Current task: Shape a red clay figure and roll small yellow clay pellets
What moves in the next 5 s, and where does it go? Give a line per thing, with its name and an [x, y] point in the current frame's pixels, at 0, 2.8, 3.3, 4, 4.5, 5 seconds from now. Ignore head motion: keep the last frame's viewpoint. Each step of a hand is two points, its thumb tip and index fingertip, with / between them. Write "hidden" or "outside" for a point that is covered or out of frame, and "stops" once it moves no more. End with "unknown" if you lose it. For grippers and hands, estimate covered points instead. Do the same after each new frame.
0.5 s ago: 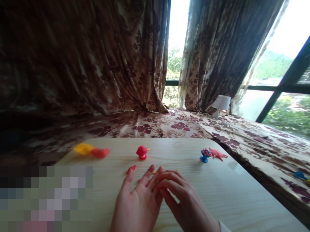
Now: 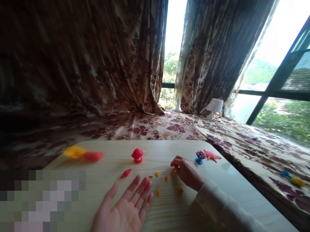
small yellow clay pellet: [182, 190] hidden hidden hidden hidden [176, 170]
left hand: [123, 185]/[137, 177] [113, 176]/[144, 167] [115, 175]/[144, 164] [117, 177]/[143, 167] [119, 182]/[139, 171] [118, 185]/[136, 176]

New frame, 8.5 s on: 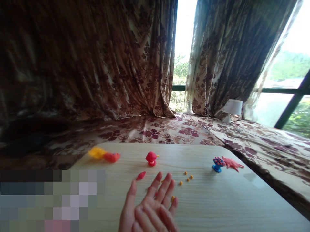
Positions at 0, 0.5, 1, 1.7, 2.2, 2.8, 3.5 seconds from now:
left hand: [136, 180]/[162, 173] [128, 180]/[157, 171] [137, 180]/[162, 173] [136, 180]/[161, 174] [132, 180]/[158, 172] [137, 180]/[162, 173] [132, 193]/[144, 181]

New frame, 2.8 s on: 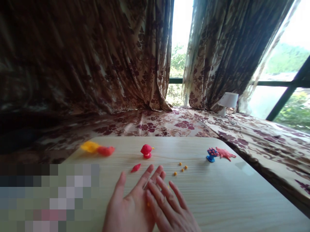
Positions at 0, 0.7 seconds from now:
left hand: [130, 172]/[156, 164] [125, 185]/[138, 173]
right hand: [153, 212]/[144, 197] [187, 181]/[183, 185]

